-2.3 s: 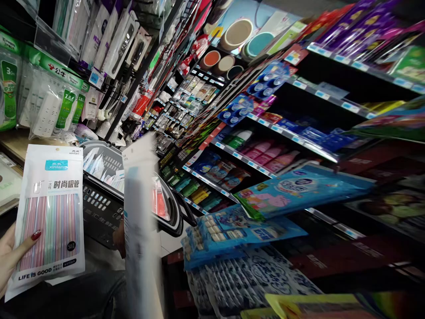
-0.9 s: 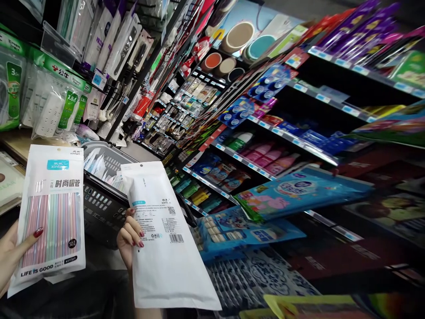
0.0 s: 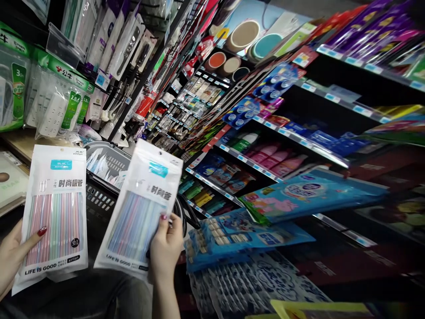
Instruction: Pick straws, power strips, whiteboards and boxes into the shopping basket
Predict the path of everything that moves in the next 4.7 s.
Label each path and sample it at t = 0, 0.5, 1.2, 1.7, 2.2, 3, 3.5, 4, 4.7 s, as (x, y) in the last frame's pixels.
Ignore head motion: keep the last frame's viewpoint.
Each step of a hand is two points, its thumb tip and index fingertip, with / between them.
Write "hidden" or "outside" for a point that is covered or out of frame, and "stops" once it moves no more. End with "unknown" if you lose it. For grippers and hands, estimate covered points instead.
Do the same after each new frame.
pack of bluish pastel straws: (141, 211) (144, 167) (122, 179) hidden hidden hidden hidden hidden hidden
pack of pink multicolored straws: (55, 215) (56, 217) (59, 213) (79, 212) (142, 236) (98, 218) (128, 237) (62, 244) (56, 243)
left hand: (46, 226)/(42, 212) (45, 223)/(42, 210) (46, 222)/(45, 210) (37, 233)/(53, 215) (43, 263)/(50, 242) (33, 271)/(40, 249) (58, 245)/(62, 234) (51, 232)/(47, 228) (50, 227)/(45, 225)
right hand: (167, 214)/(163, 213) (160, 162)/(155, 158) (124, 166)/(124, 168) (97, 219)/(94, 210) (150, 241)/(119, 237) (120, 218)/(111, 227) (135, 233)/(98, 236) unknown

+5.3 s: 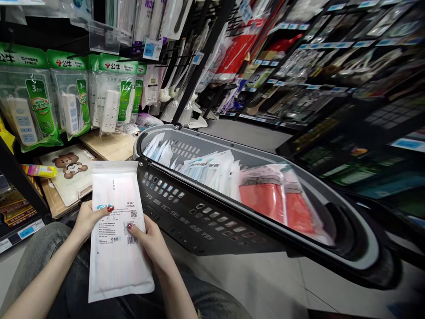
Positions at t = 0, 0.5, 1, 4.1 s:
pack of pink multicolored straws: (119, 230) (118, 226) (105, 200) hidden
left hand: (113, 207)/(111, 207) (111, 207)/(109, 205) (95, 216)/(117, 215) (230, 80)/(222, 76)
right hand: (128, 223)/(126, 211) (130, 221)/(126, 210) (112, 242)/(109, 222) unknown

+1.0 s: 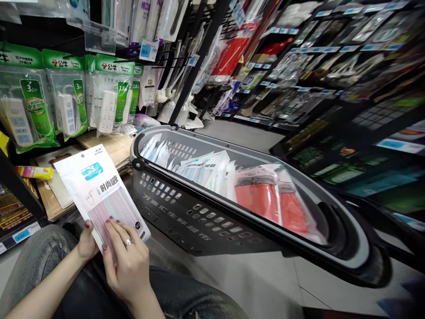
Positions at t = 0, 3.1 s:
left hand: (91, 218)/(114, 217) (225, 82)/(217, 78)

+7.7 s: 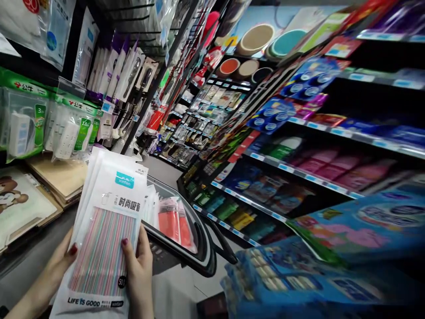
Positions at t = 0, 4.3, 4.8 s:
pack of pink multicolored straws: (104, 237) (171, 242) (142, 172)
left hand: (77, 239)/(83, 220) (61, 220)/(53, 199) (54, 217)/(48, 198)
right hand: (126, 235)/(132, 218) (192, 253)/(192, 244) (147, 169)/(151, 165)

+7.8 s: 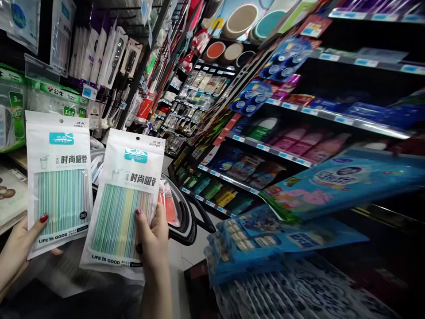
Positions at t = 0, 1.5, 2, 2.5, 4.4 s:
pack of green and yellow straws: (126, 206) (192, 236) (185, 234) (162, 208) (111, 177)
bunch of green straw packs: (59, 182) (59, 183) (60, 184) (60, 182) (50, 179)
left hand: (53, 213)/(53, 206) (54, 216)/(52, 213) (54, 217)/(50, 213) (55, 213)/(51, 210) (39, 205)/(44, 200)
right hand: (139, 209)/(141, 200) (159, 212)/(162, 207) (156, 209)/(153, 206) (172, 203)/(167, 200) (103, 179)/(109, 184)

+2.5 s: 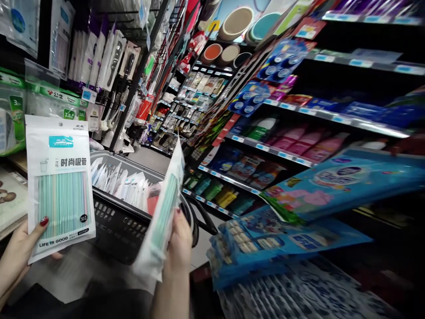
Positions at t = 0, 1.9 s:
pack of green and yellow straws: (163, 211) (111, 180)
bunch of green straw packs: (60, 186) (50, 183)
left hand: (55, 218)/(51, 215) (39, 211)/(44, 205)
right hand: (173, 207)/(168, 203) (103, 182)/(109, 187)

